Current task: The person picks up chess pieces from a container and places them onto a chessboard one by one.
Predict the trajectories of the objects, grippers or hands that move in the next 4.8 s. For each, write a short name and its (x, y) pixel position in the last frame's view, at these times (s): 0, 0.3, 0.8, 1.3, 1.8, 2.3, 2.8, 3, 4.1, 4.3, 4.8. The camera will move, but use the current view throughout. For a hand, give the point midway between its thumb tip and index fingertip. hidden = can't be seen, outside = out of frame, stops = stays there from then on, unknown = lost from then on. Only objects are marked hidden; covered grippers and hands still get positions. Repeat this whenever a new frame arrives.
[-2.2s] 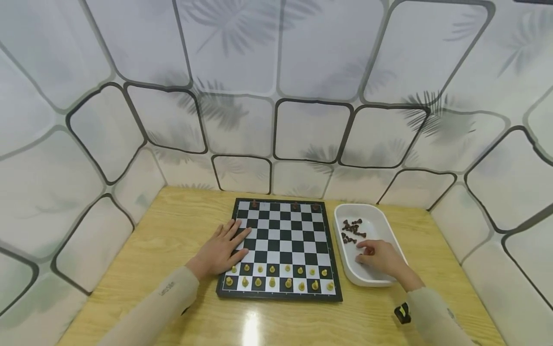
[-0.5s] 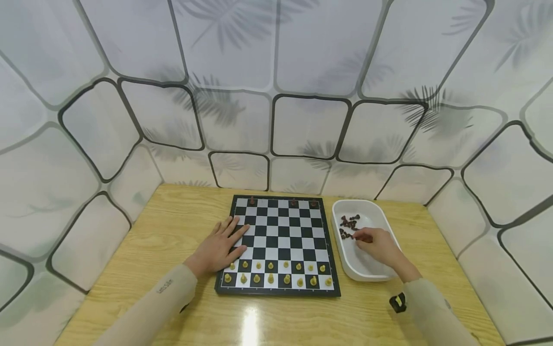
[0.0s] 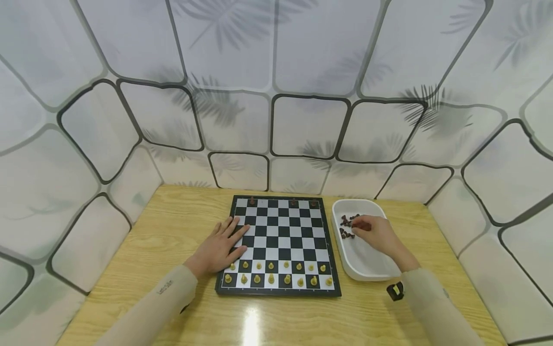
dark brown chess rook: (359, 226) (354, 218) (342, 207) (328, 198) (314, 192) (306, 191) (298, 191) (291, 191) (256, 190) (251, 190) (245, 193)
right hand: (351, 227) (347, 220) (335, 209) (321, 200) (308, 194) (300, 193) (292, 192) (286, 192) (251, 191) (247, 191) (240, 195)

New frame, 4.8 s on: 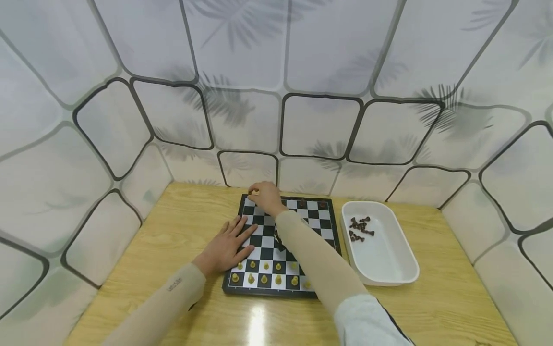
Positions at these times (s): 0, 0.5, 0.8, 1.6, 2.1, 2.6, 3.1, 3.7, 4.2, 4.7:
right hand: (248, 194) (249, 196) (249, 198) (250, 200) (253, 194) (272, 182) (303, 184) (331, 194) (356, 207) (371, 222)

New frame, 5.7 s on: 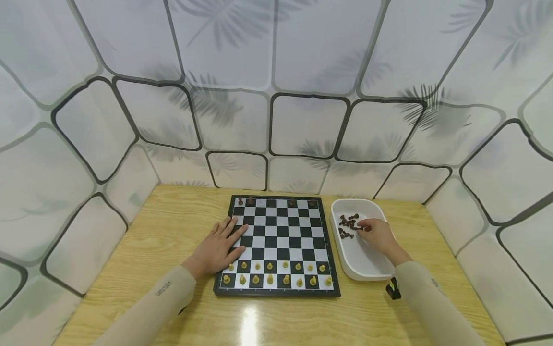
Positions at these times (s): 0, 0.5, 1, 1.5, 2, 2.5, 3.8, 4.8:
tall dark brown chess piece: (358, 229) (358, 229) (357, 230) (356, 229) (353, 222) (346, 212) (313, 192) (292, 189)
right hand: (357, 229) (356, 231) (356, 231) (355, 230) (353, 224) (345, 213) (310, 194) (288, 190)

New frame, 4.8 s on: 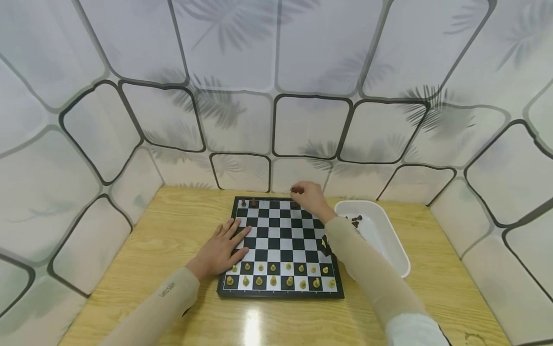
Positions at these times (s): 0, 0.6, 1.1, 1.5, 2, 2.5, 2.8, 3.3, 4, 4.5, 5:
tall dark brown chess piece: (295, 190) (289, 197) (286, 200) stops
right hand: (291, 191) (286, 197) (285, 199) (285, 201) (283, 202) (283, 202) (283, 202) (288, 195) (325, 192) (345, 207) (354, 222)

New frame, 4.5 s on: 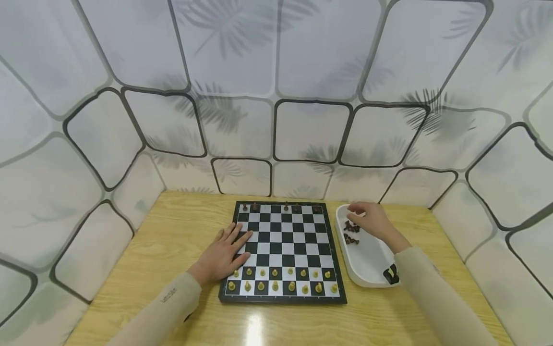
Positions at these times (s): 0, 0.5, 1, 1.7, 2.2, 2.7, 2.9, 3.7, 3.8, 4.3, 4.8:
dark brown chess pawn: (355, 241) (355, 241) (355, 241) (354, 241) (354, 241) (354, 241) (354, 241) (356, 239) (358, 235) (359, 228) (354, 225)
right hand: (347, 211) (356, 226) (355, 236) (348, 240) (347, 243) (348, 244) (348, 243) (351, 238) (352, 235) (356, 225) (350, 224)

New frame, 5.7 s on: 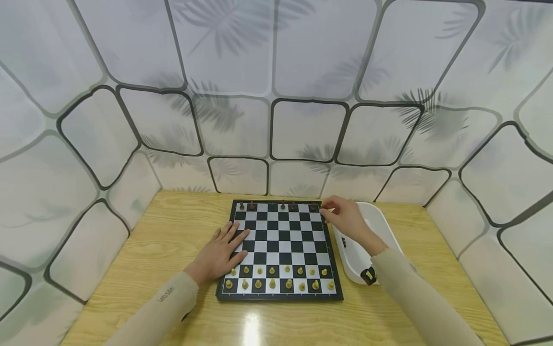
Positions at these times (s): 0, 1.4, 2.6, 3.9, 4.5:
dark brown chess pawn: (323, 208) (317, 209) (315, 213) stops
right hand: (321, 209) (316, 210) (314, 213) (344, 212) (345, 233)

